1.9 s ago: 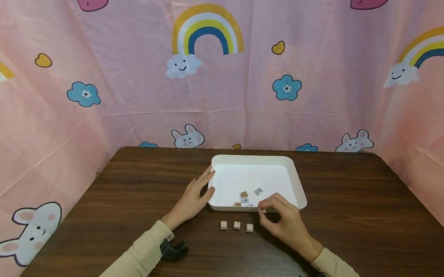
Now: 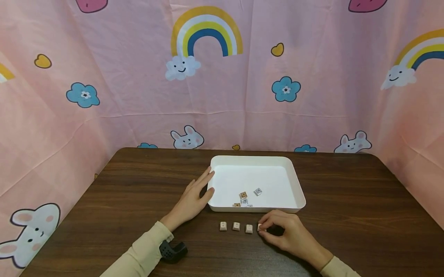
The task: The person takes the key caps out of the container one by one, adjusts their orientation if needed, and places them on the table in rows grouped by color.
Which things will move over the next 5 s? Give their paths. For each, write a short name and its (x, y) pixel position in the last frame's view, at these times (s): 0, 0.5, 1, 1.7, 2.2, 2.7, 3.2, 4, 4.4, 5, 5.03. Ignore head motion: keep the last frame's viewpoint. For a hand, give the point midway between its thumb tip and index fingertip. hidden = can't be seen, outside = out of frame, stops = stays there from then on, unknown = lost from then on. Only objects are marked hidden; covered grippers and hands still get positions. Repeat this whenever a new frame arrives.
cream key cap: (243, 195) (243, 195) (243, 195) (243, 195) (243, 195) (243, 195) (243, 195) hidden hidden (251, 203) (252, 203)
right hand: (252, 232) (251, 227) (251, 226) (251, 225) (252, 223) (263, 197) (249, 191) (234, 195) (235, 196) (238, 204) (238, 205)

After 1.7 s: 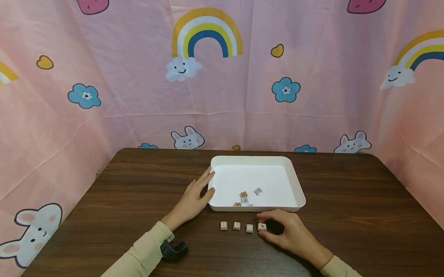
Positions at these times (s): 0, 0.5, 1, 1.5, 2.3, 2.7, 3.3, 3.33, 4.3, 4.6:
cream key cap: (243, 195) (243, 195) (243, 195) (243, 195) hidden hidden (251, 203) (252, 203) (253, 197) (252, 199)
right hand: (251, 224) (252, 222) (263, 197) (249, 191) (234, 195) (235, 196) (239, 204) stops

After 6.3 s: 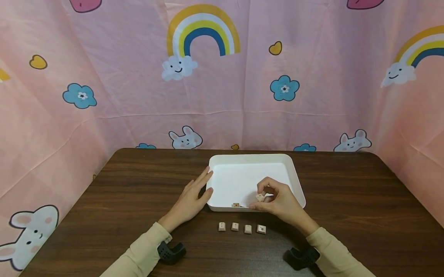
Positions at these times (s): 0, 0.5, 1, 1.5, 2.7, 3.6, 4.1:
cream key cap: (260, 198) (265, 197) (272, 201) (274, 202) (278, 222) (274, 227) (274, 227)
right hand: (248, 201) (253, 200) (260, 205) (263, 205) (268, 223) (263, 229) (262, 229)

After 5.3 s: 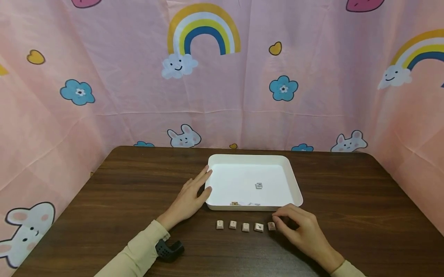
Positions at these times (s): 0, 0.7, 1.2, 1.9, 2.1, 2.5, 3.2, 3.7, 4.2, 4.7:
right hand: (265, 218) (252, 206) (240, 207) (221, 205) (221, 208) (221, 212) (223, 209) (226, 207) (228, 205) (230, 204)

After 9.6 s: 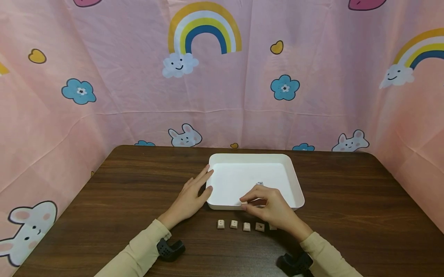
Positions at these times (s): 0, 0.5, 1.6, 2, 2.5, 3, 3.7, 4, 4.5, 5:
cream key cap: (244, 203) (246, 201) (283, 212) (288, 222) (287, 226) (287, 226) (286, 227) (286, 227) (286, 227) hidden
right hand: (234, 205) (236, 203) (274, 215) (279, 224) (277, 228) (277, 226) (282, 220) (286, 210) (262, 205) (248, 201)

